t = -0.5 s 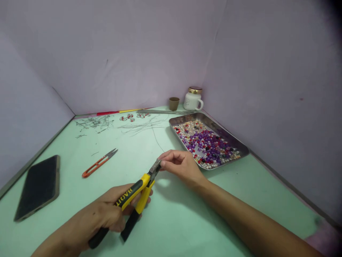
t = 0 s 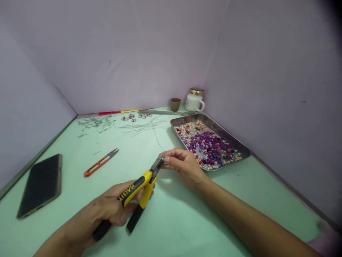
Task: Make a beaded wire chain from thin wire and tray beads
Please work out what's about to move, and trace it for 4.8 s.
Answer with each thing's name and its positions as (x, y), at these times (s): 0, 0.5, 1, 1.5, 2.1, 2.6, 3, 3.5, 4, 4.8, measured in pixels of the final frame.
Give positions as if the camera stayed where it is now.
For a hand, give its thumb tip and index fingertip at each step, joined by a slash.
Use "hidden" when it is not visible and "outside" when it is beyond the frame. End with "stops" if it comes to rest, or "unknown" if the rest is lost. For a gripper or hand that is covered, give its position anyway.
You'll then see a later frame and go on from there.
yellow and black pliers: (139, 188) (139, 188) (139, 189) (130, 183) (127, 168) (128, 174) (124, 174) stops
small beaded wire link: (162, 163) (161, 163) (161, 163) (167, 155) (164, 158) (160, 165) (148, 178) (143, 184) (143, 184) (146, 184)
left hand: (119, 222)/(139, 202) (128, 217)/(146, 200) (129, 215)/(147, 191) (115, 209)/(127, 200) (121, 182)/(124, 183) (134, 178)/(136, 175) (144, 181)/(143, 178) (138, 187)/(142, 187) (139, 186)/(142, 182) (146, 190)/(146, 186)
right hand: (165, 159)/(164, 158) (162, 162)/(162, 160) (162, 161)/(161, 159) (169, 152)/(168, 152) (167, 153)/(166, 153) (162, 161)/(159, 162) (153, 176)/(151, 174) (149, 190)/(145, 185) (147, 192)/(146, 191) (147, 190)/(146, 183)

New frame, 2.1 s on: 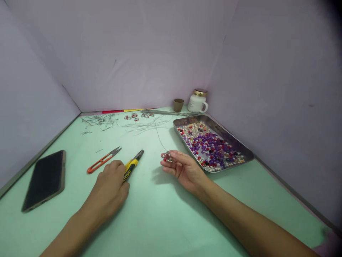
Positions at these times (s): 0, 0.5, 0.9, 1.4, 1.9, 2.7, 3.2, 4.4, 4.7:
small beaded wire link: (167, 158) (163, 164) (151, 177) (146, 183) (146, 183) (148, 184) (150, 182) (151, 179) (150, 185)
left hand: (123, 180)/(126, 181) (138, 177)/(139, 174) (147, 180)/(146, 177) (141, 185)/(145, 185) (142, 185)/(145, 181) (148, 189)/(149, 186) (147, 187)/(152, 187) (147, 188)/(150, 181) (146, 186)/(151, 187)
right hand: (170, 153)/(169, 153) (165, 160)/(162, 161) (157, 175)/(154, 173) (152, 189)/(148, 184) (150, 191)/(149, 190) (149, 189)/(149, 182) (155, 189)/(149, 180) (153, 183)/(153, 174) (153, 189)/(150, 183)

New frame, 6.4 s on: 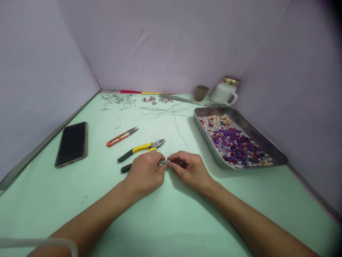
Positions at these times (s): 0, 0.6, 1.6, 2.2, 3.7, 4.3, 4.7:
left hand: (163, 165)/(164, 165) (163, 166)/(161, 170) (165, 159)/(165, 163) (169, 164)/(166, 164) (167, 164)/(167, 166) (165, 165)/(167, 170) (165, 166)/(166, 172)
right hand: (171, 164)/(167, 162) (172, 166)/(168, 166) (172, 162)/(171, 160) (168, 166)/(169, 165) (170, 168)/(169, 169) (170, 171)/(169, 172) (169, 172)/(171, 172)

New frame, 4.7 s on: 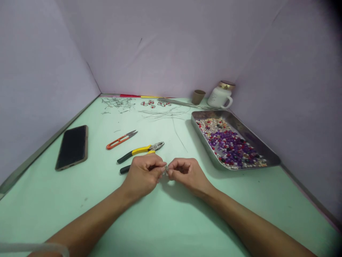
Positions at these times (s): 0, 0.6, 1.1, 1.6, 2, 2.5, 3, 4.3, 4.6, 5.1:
small beaded wire link: (166, 170) (166, 169) (165, 169) (164, 166) (163, 167) (165, 166) (164, 165) stops
right hand: (167, 174)/(169, 174) (169, 170)/(168, 172) (167, 169)/(167, 171) (167, 168)/(165, 170) (167, 171)/(166, 173) (166, 170)/(167, 171) (166, 166)/(166, 169) (165, 168)/(166, 166) (165, 168)/(167, 166) (167, 170)/(169, 169)

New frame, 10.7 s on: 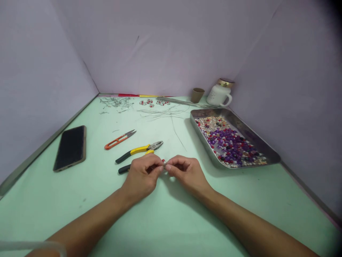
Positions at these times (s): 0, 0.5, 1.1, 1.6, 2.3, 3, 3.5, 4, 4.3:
yellow and black pliers: (142, 152) (142, 152) (142, 152) (142, 153) (146, 153) (156, 160) (157, 159) (151, 163) (152, 169)
small beaded wire link: (164, 163) (163, 164) (165, 164) (168, 158) (180, 147) (182, 142) (184, 141) (181, 148) (184, 152)
left hand: (162, 166)/(164, 171) (164, 166)/(162, 169) (162, 163)/(162, 165) (152, 160)/(154, 152) (146, 169)/(158, 154) (154, 176)/(169, 154) (154, 184)/(168, 158) (138, 184)/(159, 166) (137, 189)/(159, 167)
right hand: (166, 166)/(166, 168) (165, 168)/(163, 168) (166, 164)/(167, 164) (170, 159)/(169, 155) (184, 145)/(183, 144) (185, 142)/(184, 139) (189, 141)/(189, 140) (184, 145)/(182, 143) (184, 146)/(180, 145)

